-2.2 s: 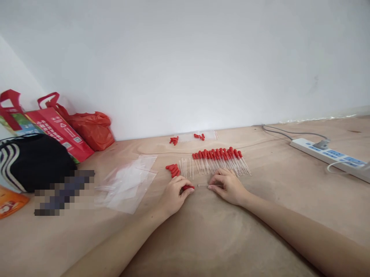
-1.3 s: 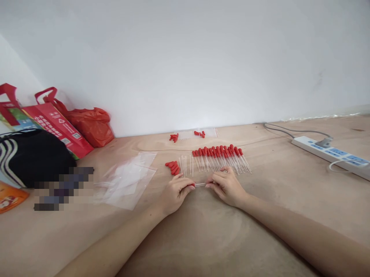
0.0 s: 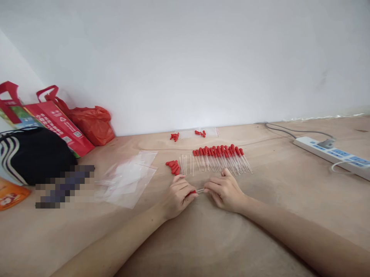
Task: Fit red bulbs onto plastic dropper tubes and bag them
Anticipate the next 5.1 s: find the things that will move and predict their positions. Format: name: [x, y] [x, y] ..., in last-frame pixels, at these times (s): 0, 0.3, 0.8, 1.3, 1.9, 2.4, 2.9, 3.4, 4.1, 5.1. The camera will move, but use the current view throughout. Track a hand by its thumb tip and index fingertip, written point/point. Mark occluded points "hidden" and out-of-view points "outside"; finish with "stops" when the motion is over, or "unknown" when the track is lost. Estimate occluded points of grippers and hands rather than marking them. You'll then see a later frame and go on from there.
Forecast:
red rubber bulb: [193, 192] [192, 193] [191, 188] [200, 151] hidden hidden hidden hidden hidden hidden
clear dropper tube: [202, 191] [201, 192] [200, 189] [202, 161] hidden hidden hidden hidden hidden hidden
red rubber bulb: hidden hidden hidden [177, 172] [176, 172] [174, 171] [192, 187] [192, 183] [194, 184] [195, 191]
clear dropper tube: hidden hidden hidden hidden [191, 167] [191, 167] [216, 173] [206, 184] [205, 184] [204, 191]
left hand: [198, 193]/[196, 196] [198, 194]/[196, 196] [194, 185]/[195, 184] [168, 167]/[165, 166] [177, 174]/[174, 174] [177, 171]/[176, 172] [190, 190]/[191, 187] [194, 183]/[195, 185] [196, 185]/[197, 186] [199, 192]/[198, 194]
right hand: [207, 188]/[207, 193] [204, 189]/[205, 196] [204, 190]/[202, 193] [198, 156]/[200, 160] [194, 164]/[196, 165] [196, 164]/[197, 165] [223, 179]/[216, 175] [216, 185]/[211, 185] [214, 186]/[208, 186] [210, 190]/[207, 193]

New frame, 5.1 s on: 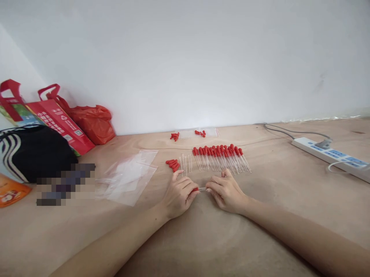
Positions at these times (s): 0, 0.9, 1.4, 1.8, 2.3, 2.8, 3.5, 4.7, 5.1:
red rubber bulb: [195, 189] [193, 152] [190, 154] [191, 153] [191, 153] [191, 153] [191, 153] [191, 153] hidden
clear dropper tube: [204, 189] [198, 161] [194, 163] hidden hidden hidden hidden hidden hidden
red rubber bulb: hidden hidden [176, 167] [175, 168] [189, 183] [190, 180] [191, 184] [192, 185] [201, 152]
clear dropper tube: hidden hidden hidden [188, 165] [204, 165] [206, 178] [203, 183] [200, 187] [205, 160]
left hand: [199, 190]/[198, 192] [176, 171]/[174, 168] [176, 171]/[175, 170] [174, 171]/[175, 168] [185, 184]/[189, 183] [192, 181]/[193, 182] [193, 183]/[195, 187] [192, 184]/[195, 184] [178, 174]/[173, 168]
right hand: [210, 188]/[207, 191] [197, 158]/[197, 159] [193, 158]/[194, 159] [190, 163]/[193, 165] [208, 167]/[207, 168] [215, 180]/[211, 181] [211, 184]/[206, 185] [205, 188]/[206, 191] [202, 158]/[204, 163]

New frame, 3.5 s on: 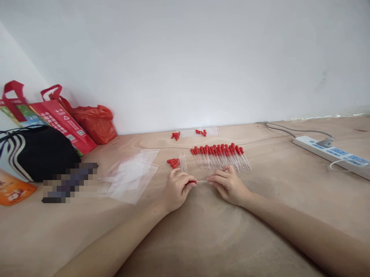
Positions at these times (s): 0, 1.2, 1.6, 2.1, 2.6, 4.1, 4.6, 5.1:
red rubber bulb: [193, 182] [193, 184] [201, 151] [197, 151] hidden hidden hidden hidden
clear dropper tube: [204, 182] [201, 185] [205, 159] [200, 160] hidden hidden hidden hidden
red rubber bulb: hidden hidden [174, 165] [174, 165] [173, 166] [194, 181] [195, 187] [195, 185]
clear dropper tube: hidden hidden hidden hidden [185, 163] [204, 181] [204, 186] [202, 185]
left hand: [194, 182]/[196, 185] [193, 183]/[196, 182] [179, 173]/[174, 166] [174, 168]/[173, 166] [172, 168]/[173, 167] [195, 181]/[198, 183] [197, 186]/[197, 190] [197, 185]/[197, 187]
right hand: [212, 182]/[207, 184] [206, 187]/[207, 189] [203, 156]/[205, 161] [196, 155]/[199, 159] [187, 163]/[188, 165] [213, 182]/[208, 183] [215, 183]/[207, 186] [207, 187]/[206, 189]

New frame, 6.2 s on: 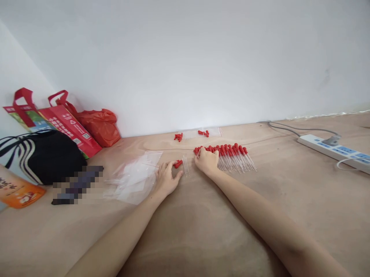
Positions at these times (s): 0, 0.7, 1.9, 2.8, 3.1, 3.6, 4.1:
red rubber bulb: [177, 165] [176, 165] [201, 181] [203, 189] [204, 191] [209, 163] [218, 150]
clear dropper tube: [187, 165] [187, 165] [216, 181] [213, 188] [212, 190] [218, 171] [222, 159]
left hand: [180, 171]/[177, 164] [175, 166]/[176, 167] [202, 182]/[205, 181] [206, 190]/[206, 192] [207, 192]/[207, 194] [193, 175]/[194, 166] [176, 167]/[178, 162]
right hand: [197, 156]/[200, 156] [189, 165]/[191, 167] [225, 181]/[220, 182] [224, 186]/[216, 188] [220, 188]/[216, 191] [220, 172]/[220, 174] [216, 153]/[218, 152]

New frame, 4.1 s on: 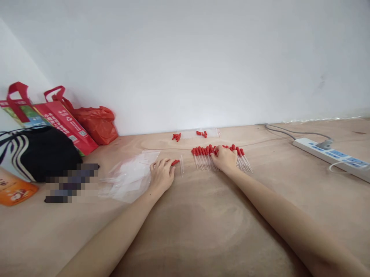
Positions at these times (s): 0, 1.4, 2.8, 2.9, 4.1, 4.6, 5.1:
red rubber bulb: [175, 163] [184, 166] [200, 181] [200, 182] [200, 187] [238, 151] hidden
clear dropper tube: hidden [205, 162] [210, 180] [209, 181] [208, 187] [243, 160] hidden
left hand: [173, 167]/[175, 162] [180, 169]/[181, 169] [199, 182]/[202, 185] [199, 182]/[202, 185] [202, 186]/[203, 185] [174, 165]/[175, 163] [175, 165]/[178, 164]
right hand: [213, 154]/[215, 153] [209, 167]/[206, 167] [222, 183]/[212, 180] [223, 183]/[211, 181] [213, 188]/[210, 189] [236, 152]/[235, 153] [200, 166]/[202, 167]

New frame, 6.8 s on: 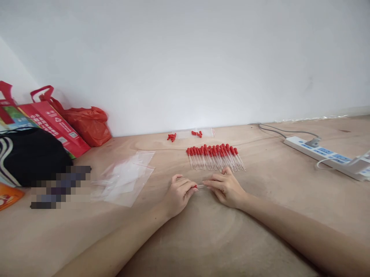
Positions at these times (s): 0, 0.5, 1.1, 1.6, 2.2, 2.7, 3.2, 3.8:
red rubber bulb: [194, 187] [196, 190] [191, 178] [200, 150] hidden hidden hidden hidden
clear dropper tube: [202, 185] [203, 189] [202, 181] [202, 159] hidden hidden hidden hidden
clear zip bag: [132, 185] [132, 185] [132, 185] [132, 185] [132, 185] [132, 185] [145, 181] [194, 195]
left hand: [196, 187]/[197, 191] [198, 191]/[198, 194] [191, 181]/[191, 174] [187, 183]/[182, 170] [187, 185]/[182, 168] [172, 185]/[171, 175] [149, 188]/[153, 188] [193, 206]/[202, 190]
right hand: [211, 186]/[203, 185] [206, 188]/[205, 191] [206, 181]/[204, 182] [200, 153]/[201, 151] [221, 201]/[211, 184] [222, 204]/[211, 186] [222, 204]/[212, 186] [223, 208]/[211, 191]

